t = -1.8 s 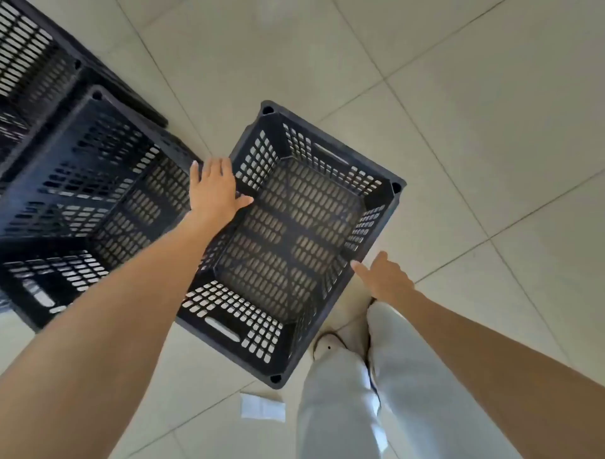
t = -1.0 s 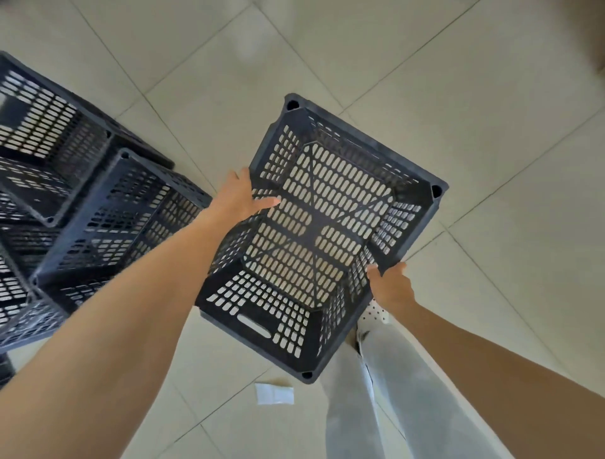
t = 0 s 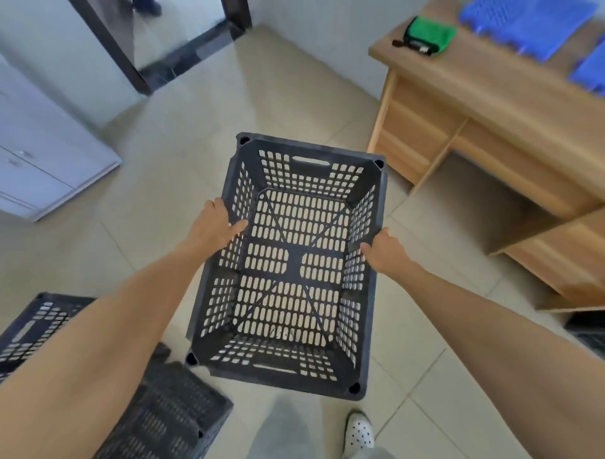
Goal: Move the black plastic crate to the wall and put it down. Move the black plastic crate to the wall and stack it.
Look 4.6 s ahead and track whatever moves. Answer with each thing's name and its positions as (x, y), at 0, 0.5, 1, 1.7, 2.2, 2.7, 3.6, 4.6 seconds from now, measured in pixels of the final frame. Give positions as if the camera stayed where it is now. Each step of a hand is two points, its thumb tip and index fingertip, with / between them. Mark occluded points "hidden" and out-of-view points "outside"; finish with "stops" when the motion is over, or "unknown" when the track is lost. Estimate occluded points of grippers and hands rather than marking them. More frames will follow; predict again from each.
black plastic crate: (293, 265) (275, 91) outside outside (305, 34) (309, 35) (322, 19) outside
left hand: (245, 221)/(219, 207) (243, 69)/(222, 58) outside (280, 17)/(266, 13) (289, 51)/(277, 47) (294, 52)/(281, 55) (300, 42)/(301, 44) outside
right hand: (364, 241)/(380, 236) (332, 91)/(345, 100) outside/(330, 1) (328, 10)/(336, 7) (322, 36)/(328, 36) (320, 38)/(329, 31) (321, 63)/(318, 59) outside

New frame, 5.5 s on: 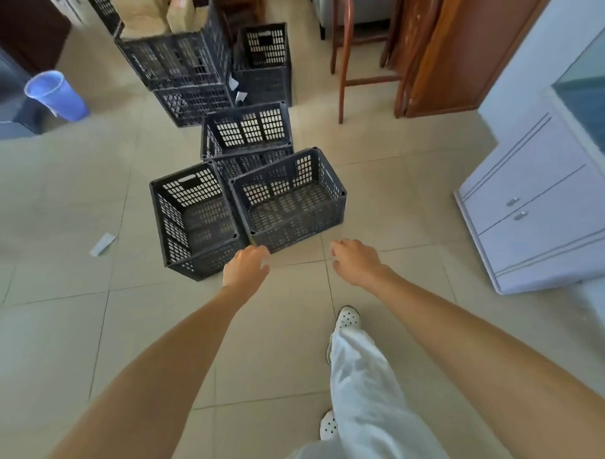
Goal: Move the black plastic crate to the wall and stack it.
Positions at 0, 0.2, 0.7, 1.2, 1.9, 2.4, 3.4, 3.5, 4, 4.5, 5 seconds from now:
black plastic crate: (288, 201) (288, 201) (288, 201) (288, 201) (288, 212) (294, 211) (324, 260) (335, 274) (403, 376) outside outside
left hand: (264, 263)/(267, 252) (256, 223)/(257, 215) (257, 165)/(255, 164) (268, 166)/(265, 171) (289, 200)/(277, 211) (291, 201)/(294, 221) (349, 261)/(364, 280) (369, 278)/(385, 297) (505, 426)/(534, 442) outside outside
right hand: (338, 257)/(336, 251) (321, 206)/(317, 206) (287, 138)/(287, 140) (278, 132)/(278, 134) (282, 161)/(276, 159) (280, 165)/(277, 160) (289, 217)/(283, 214) (300, 235)/(296, 231) (364, 386)/(358, 380) outside outside

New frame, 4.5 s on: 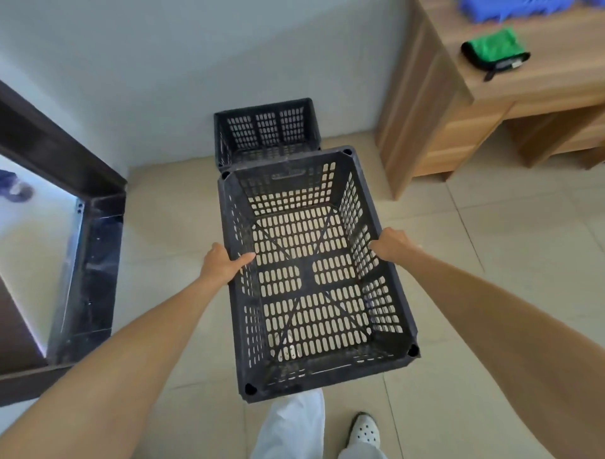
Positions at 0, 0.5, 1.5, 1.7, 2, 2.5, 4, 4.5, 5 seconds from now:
black plastic crate: (310, 274) (266, 170) (246, 106) (249, 101) (255, 100) (257, 101) (255, 83) (255, 87) (256, 89)
left hand: (255, 254)/(230, 252) (211, 131)/(205, 135) (230, 59)/(232, 53) (241, 50)/(245, 45) (255, 52)/(261, 43) (256, 55)/(260, 45) (293, 101)/(291, 109) (292, 107)/(284, 116) (299, 103)/(289, 114)
right hand: (373, 243)/(381, 245) (313, 139)/(322, 148) (264, 123)/(264, 133) (257, 122)/(256, 133) (254, 120)/(251, 130) (259, 114)/(251, 122) (314, 95)/(328, 77) (311, 107)/(326, 86) (312, 99)/(323, 74)

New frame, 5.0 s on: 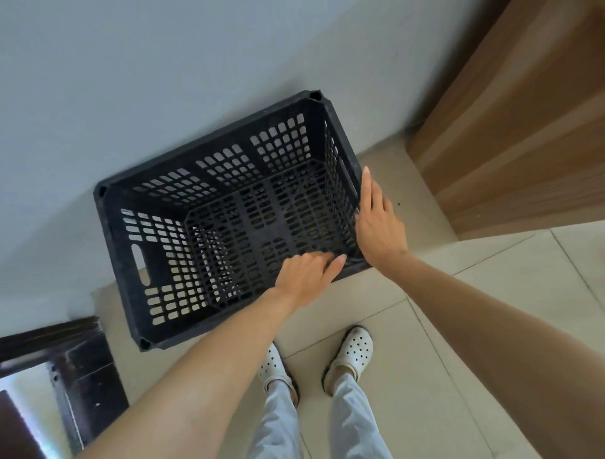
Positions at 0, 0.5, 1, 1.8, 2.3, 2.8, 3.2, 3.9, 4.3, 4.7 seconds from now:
black plastic crate: (241, 220) (254, 235) (253, 239) (256, 227) (264, 224) (263, 223) (262, 220) (262, 220) (262, 220) hidden
left hand: (342, 256)/(327, 273) (275, 137)/(289, 109) (276, 153)/(292, 105) (127, 216)/(97, 184) (141, 216)/(104, 193) (142, 223)/(104, 192) (135, 228)/(139, 198) outside unknown
right hand: (355, 220)/(367, 173) (331, 156)/(336, 111) (330, 158)/(333, 105) (171, 192)/(140, 164) (154, 209)/(116, 181) (151, 216)/(117, 181) (183, 231)/(182, 208) outside unknown

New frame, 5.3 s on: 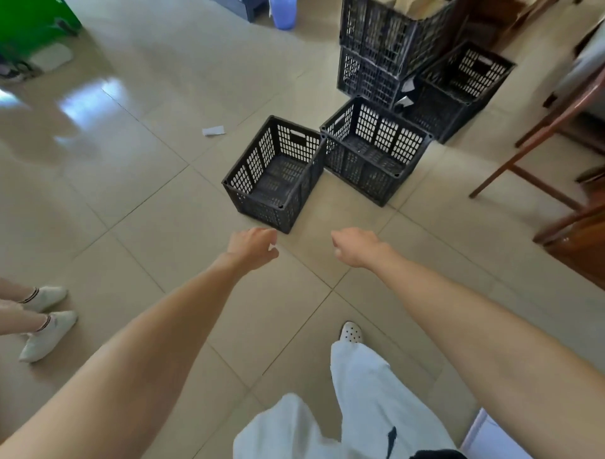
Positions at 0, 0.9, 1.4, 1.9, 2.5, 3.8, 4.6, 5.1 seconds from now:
black plastic crate: (276, 172) (276, 172) (280, 173) (281, 176) (245, 129) outside outside hidden
left hand: (275, 247)/(274, 240) (254, 114)/(256, 118) (259, 138)/(252, 134) (260, 140)/(247, 143) (211, 87)/(195, 90) outside unknown
right hand: (339, 245)/(339, 241) (305, 125)/(306, 131) (304, 160)/(311, 167) (305, 160)/(311, 171) (277, 111)/(286, 125) (218, 371)/(235, 357) outside outside

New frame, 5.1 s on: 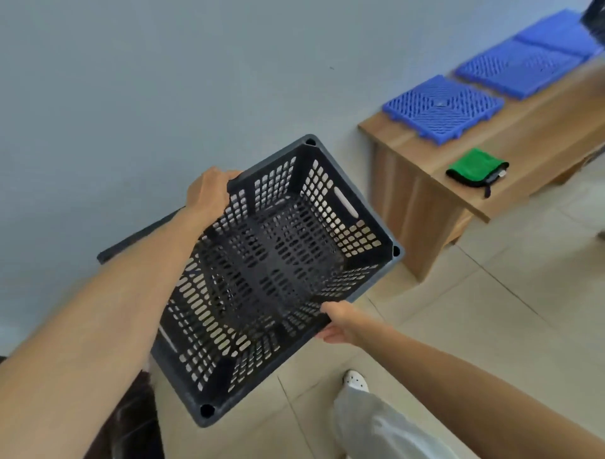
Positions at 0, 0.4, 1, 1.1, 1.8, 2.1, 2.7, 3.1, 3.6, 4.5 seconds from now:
black plastic crate: (265, 279) (237, 238) (221, 219) (221, 219) (217, 216) (217, 212) (233, 202) (237, 202) (233, 209) (234, 211)
left hand: (216, 187)/(237, 167) (212, 160)/(230, 149) (221, 169)/(234, 151) (224, 169)/(234, 151) (238, 177)/(245, 153) (289, 186)/(302, 171) (308, 213)/(317, 197) (310, 214)/(320, 198) (306, 221)/(318, 206) (333, 167)/(341, 160)
right hand: (323, 308)/(322, 316) (285, 275)/(282, 283) (267, 241)/(266, 250) (264, 238)/(269, 251) (267, 229)/(276, 246) (309, 213)/(324, 213) (331, 188)/(333, 185) (332, 187)/(334, 187) (330, 194)/(332, 192) (324, 180)/(329, 192)

